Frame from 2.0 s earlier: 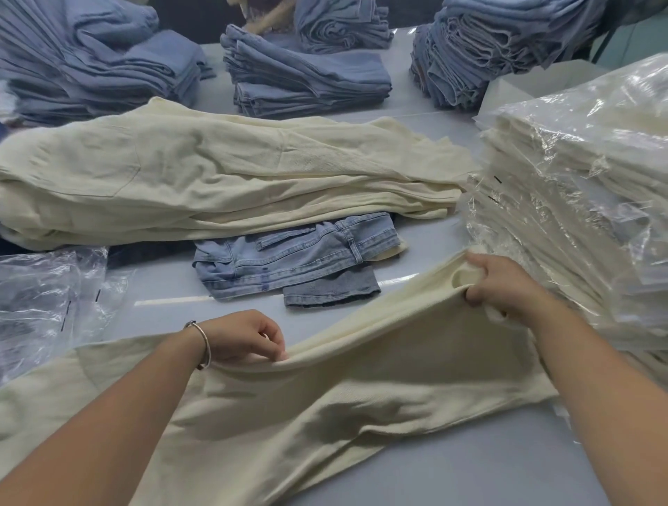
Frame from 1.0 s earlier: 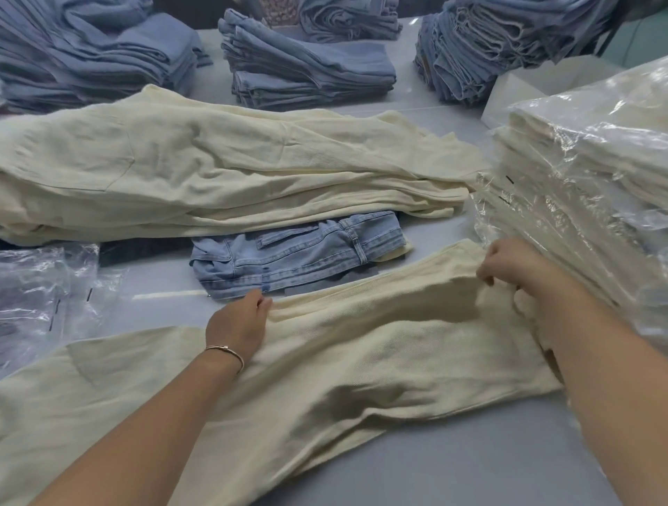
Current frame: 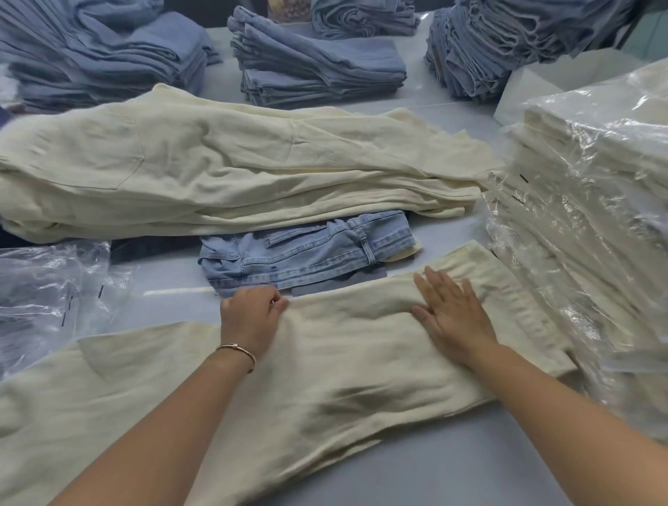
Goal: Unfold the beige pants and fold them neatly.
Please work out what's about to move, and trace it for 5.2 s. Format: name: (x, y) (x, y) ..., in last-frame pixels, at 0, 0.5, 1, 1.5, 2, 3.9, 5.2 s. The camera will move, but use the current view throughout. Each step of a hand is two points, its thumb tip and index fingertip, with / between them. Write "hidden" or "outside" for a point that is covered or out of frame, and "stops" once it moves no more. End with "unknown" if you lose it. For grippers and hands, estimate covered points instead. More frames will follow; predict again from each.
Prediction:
beige pants: (287, 386) (248, 392) (235, 405) (233, 413) (214, 416) (180, 459) (82, 462)
left hand: (284, 294)/(279, 302) (327, 356)/(321, 308) (343, 420)/(333, 364) (162, 422)/(128, 394) (146, 371)/(128, 344) (124, 501)/(109, 455) (74, 477)/(56, 434)
right hand: (413, 301)/(416, 271) (373, 363)/(367, 318) (349, 385)/(354, 334) (445, 325)/(475, 298) (344, 320)/(352, 276) (389, 261)/(385, 290) (169, 404)/(193, 355)

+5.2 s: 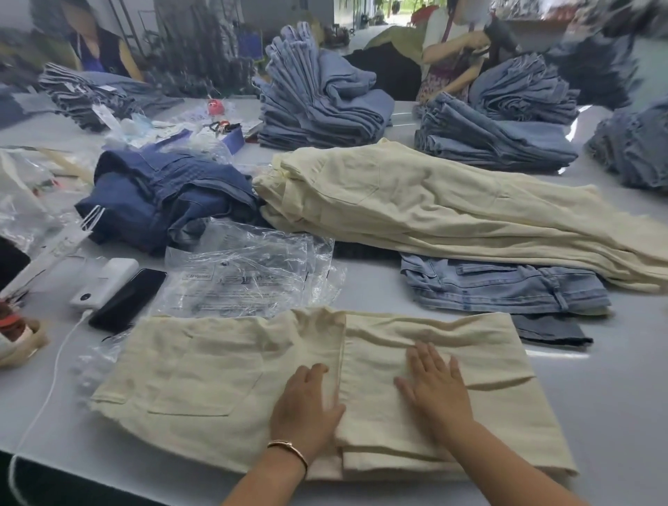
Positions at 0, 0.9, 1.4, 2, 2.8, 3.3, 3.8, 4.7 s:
beige pants: (334, 391) (319, 387) (326, 393) (387, 391) (327, 394) (331, 393) (414, 383) (450, 392)
left hand: (342, 398)/(327, 363) (165, 362)/(110, 377) (150, 364)/(125, 365) (302, 377)/(302, 351) (150, 437)/(166, 419) (167, 336)/(204, 331) (332, 319)/(337, 313) (396, 362)/(383, 329)
right hand: (396, 371)/(409, 341) (330, 364)/(352, 328) (332, 365)/(355, 330) (288, 350)/(282, 354) (233, 351)/(220, 327) (139, 382)/(165, 343) (401, 308)/(399, 296) (465, 351)/(466, 313)

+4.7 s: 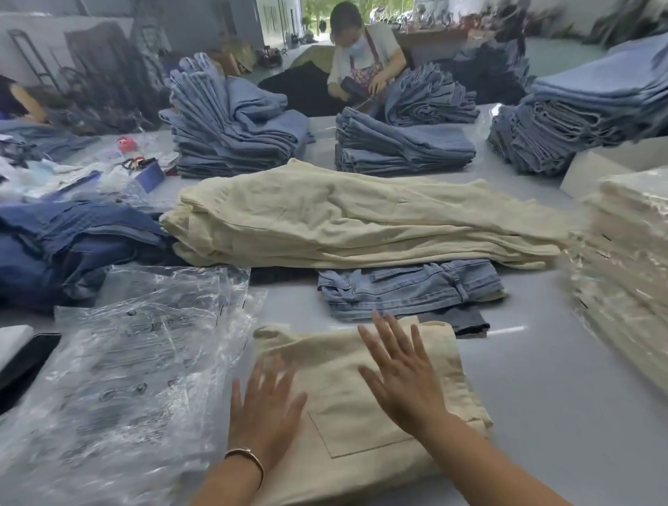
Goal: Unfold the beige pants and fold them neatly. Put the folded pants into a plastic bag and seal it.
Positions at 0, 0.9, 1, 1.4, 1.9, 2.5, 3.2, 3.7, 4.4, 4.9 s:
beige pants: (355, 407) (371, 406) (371, 406) (371, 406) (371, 406) (371, 406) (369, 398) (373, 391) (373, 413) (389, 337)
clear plastic bag: (130, 381) (110, 384) (111, 385) (100, 384) (148, 388) (190, 369) (173, 361) (182, 374) (154, 393) (195, 406)
left hand: (301, 387)/(290, 354) (140, 469)/(153, 446) (138, 493)/(157, 454) (159, 407)/(154, 436) (291, 419)/(297, 391) (264, 421)/(272, 394) (229, 417)/(225, 420) (263, 409)/(250, 417) (231, 419)/(213, 431) (235, 432)/(245, 403)
right hand: (360, 363)/(362, 325) (362, 384)/(365, 346) (360, 384)/(364, 347) (357, 390)/(365, 357) (304, 385)/(293, 411) (307, 383)/(305, 403) (341, 357)/(335, 307) (339, 356)/(334, 335) (361, 436)/(332, 401) (374, 343)/(374, 267)

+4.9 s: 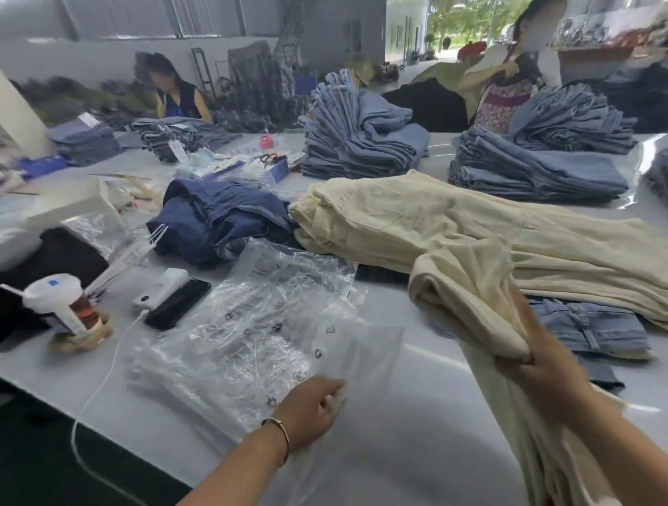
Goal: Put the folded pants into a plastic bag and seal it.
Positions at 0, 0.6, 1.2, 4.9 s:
beige pants: (501, 360) (449, 377) (447, 386) hidden
clear plastic bag: (313, 365) (285, 362) (279, 347) (465, 319)
left hand: (337, 400)/(347, 379) (341, 418)/(338, 412) (325, 389)/(330, 389) (368, 417)/(362, 404)
right hand: (490, 360)/(506, 284) (447, 390)/(441, 331) (457, 407)/(436, 348) unknown

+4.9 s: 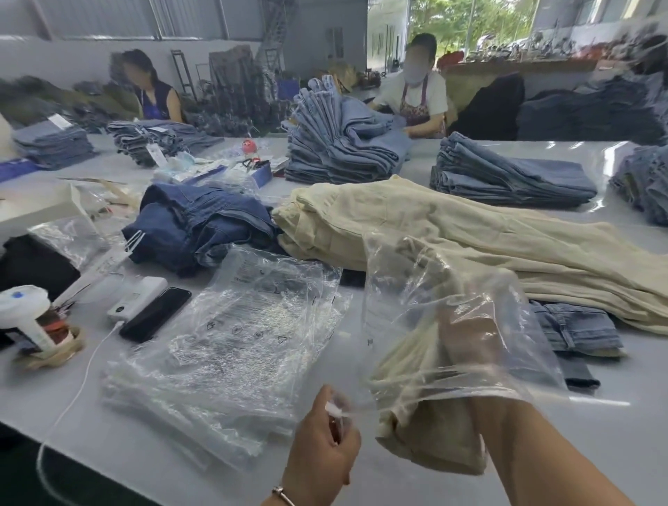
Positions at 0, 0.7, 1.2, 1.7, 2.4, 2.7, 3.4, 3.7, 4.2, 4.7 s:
beige pants: hidden (403, 375) (406, 382) (414, 382) (380, 387) (380, 387) (380, 387) (380, 387) (431, 404) outside
clear plastic bag: (449, 323) (403, 380) (406, 391) (411, 398) (383, 400) (380, 395) (385, 399) (389, 399) (427, 401) outside
left hand: (354, 427)/(348, 414) (323, 464)/(345, 453) (315, 496)/(345, 473) (315, 481)/(316, 481) (297, 474)/(295, 486) (298, 470)/(289, 485) (275, 455)/(269, 465) (317, 439)/(298, 410) (402, 413)/(405, 408) outside

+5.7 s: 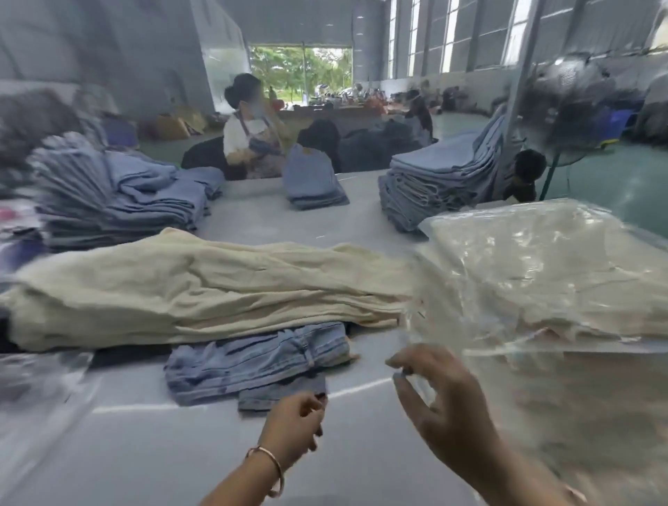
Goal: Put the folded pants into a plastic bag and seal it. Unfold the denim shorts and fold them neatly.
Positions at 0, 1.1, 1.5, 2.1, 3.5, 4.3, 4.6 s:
light blue denim shorts: (259, 362) (188, 332) (179, 294) (222, 373) (153, 464) (145, 433) (155, 452)
left hand: (317, 412)/(323, 415) (71, 477)/(76, 473) (105, 432)/(103, 425) (192, 372)/(211, 369) (60, 419)/(61, 409) (46, 410)/(83, 334) (48, 435)/(116, 365)
right hand: (396, 373)/(390, 363) (215, 317)/(220, 319) (209, 264)/(209, 262) (282, 388)/(286, 331) (231, 404)/(258, 348) (288, 351)/(265, 342) (269, 329)/(248, 311)

